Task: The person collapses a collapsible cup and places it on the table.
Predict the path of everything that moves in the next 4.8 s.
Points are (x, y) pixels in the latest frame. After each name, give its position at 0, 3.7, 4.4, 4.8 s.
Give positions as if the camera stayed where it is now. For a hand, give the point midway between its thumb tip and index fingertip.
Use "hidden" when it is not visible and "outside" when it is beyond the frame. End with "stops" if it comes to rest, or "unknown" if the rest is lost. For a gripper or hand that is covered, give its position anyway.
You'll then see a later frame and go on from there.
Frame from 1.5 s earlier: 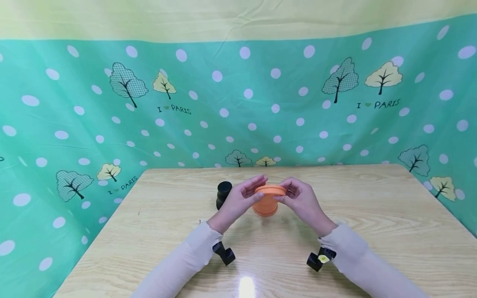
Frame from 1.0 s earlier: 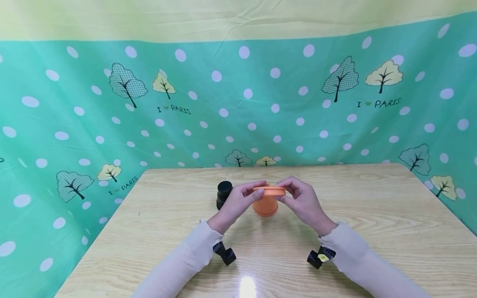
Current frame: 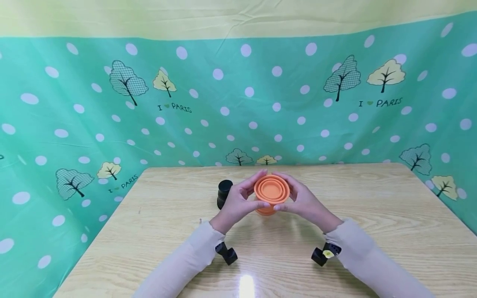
orange collapsible cup: (271, 190) hidden (324, 195) (324, 195)
orange collapsible cup: (266, 210) (266, 198) (266, 194) (268, 194)

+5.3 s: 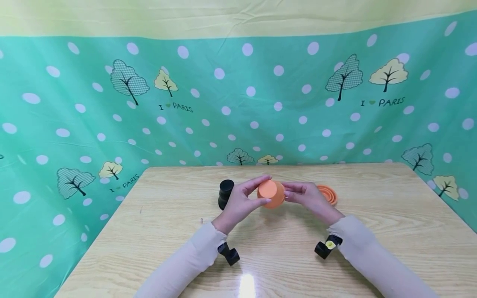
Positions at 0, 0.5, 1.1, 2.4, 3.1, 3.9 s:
left hand: (268, 188) (268, 187) (264, 179) (269, 189) (265, 181) (265, 181)

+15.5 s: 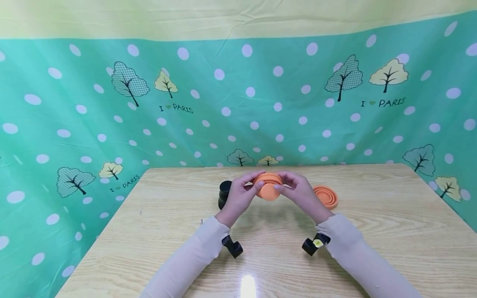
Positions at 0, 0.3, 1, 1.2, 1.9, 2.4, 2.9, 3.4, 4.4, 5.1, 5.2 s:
right hand: (269, 182) (267, 188) (267, 191) (269, 189) (272, 184) (270, 188) (267, 193) (273, 184) (267, 190) (271, 185) (273, 182)

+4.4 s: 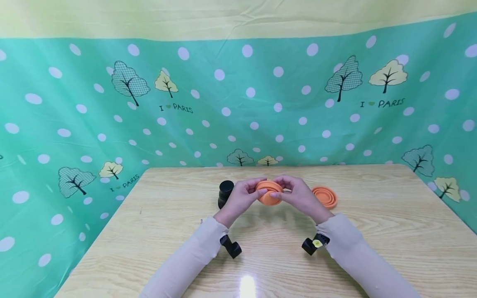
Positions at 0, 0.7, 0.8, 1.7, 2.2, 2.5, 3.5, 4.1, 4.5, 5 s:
left hand: (265, 185) (263, 177) (262, 176) (261, 178) (264, 184) (263, 180) stops

